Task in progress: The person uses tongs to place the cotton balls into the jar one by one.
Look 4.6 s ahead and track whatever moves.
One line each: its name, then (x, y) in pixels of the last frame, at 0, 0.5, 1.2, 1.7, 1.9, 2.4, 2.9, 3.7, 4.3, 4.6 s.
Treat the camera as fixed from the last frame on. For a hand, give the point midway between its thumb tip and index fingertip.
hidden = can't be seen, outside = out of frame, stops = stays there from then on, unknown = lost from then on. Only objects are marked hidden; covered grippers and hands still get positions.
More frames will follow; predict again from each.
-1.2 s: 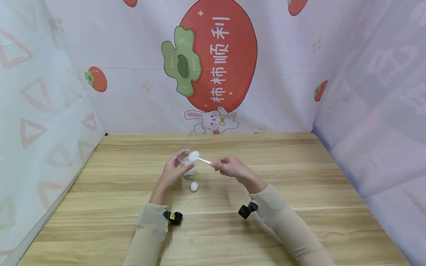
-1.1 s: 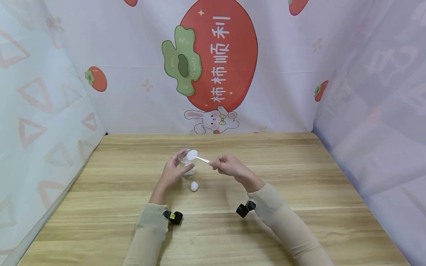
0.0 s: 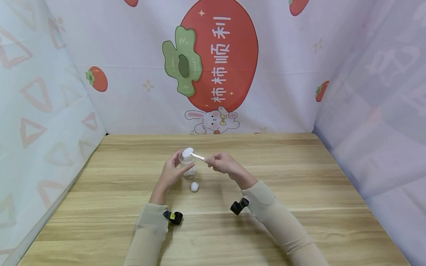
metal tongs: (204, 159) (204, 160) (207, 162) (210, 167) (211, 169) (211, 177) (210, 180) (212, 189) (210, 190) (208, 191)
right hand: (207, 165) (207, 166) (210, 168) (214, 174) (214, 176) (214, 183) (214, 186) (215, 194) (212, 195) (210, 195)

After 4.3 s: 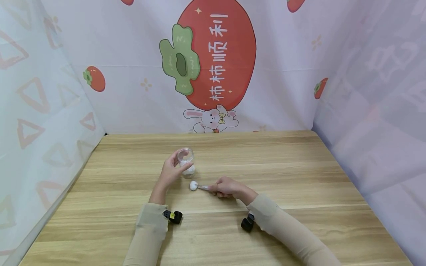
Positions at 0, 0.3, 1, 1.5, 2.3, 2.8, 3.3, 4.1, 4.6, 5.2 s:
metal tongs: (209, 189) (207, 190) (208, 187) (211, 186) (210, 179) (210, 174) (208, 168) (205, 162) (203, 159) (202, 158)
white cotton ball: (194, 185) (192, 187) (193, 183) (195, 182) (194, 173) (194, 168) (192, 162) (189, 154) (188, 153) hidden
right hand: (211, 194) (209, 194) (210, 193) (212, 192) (213, 185) (213, 180) (211, 174) (208, 167) (206, 165) (204, 164)

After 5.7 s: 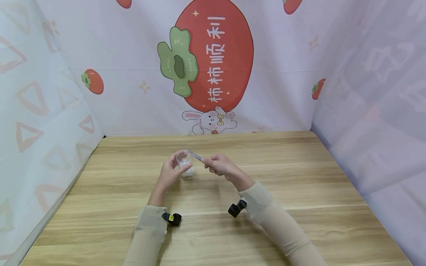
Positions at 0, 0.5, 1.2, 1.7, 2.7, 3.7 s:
metal tongs: (202, 160) (210, 160) (220, 163) (225, 163) (227, 163) (227, 168)
right hand: (204, 166) (211, 166) (218, 167) (221, 166) (226, 164) (226, 167)

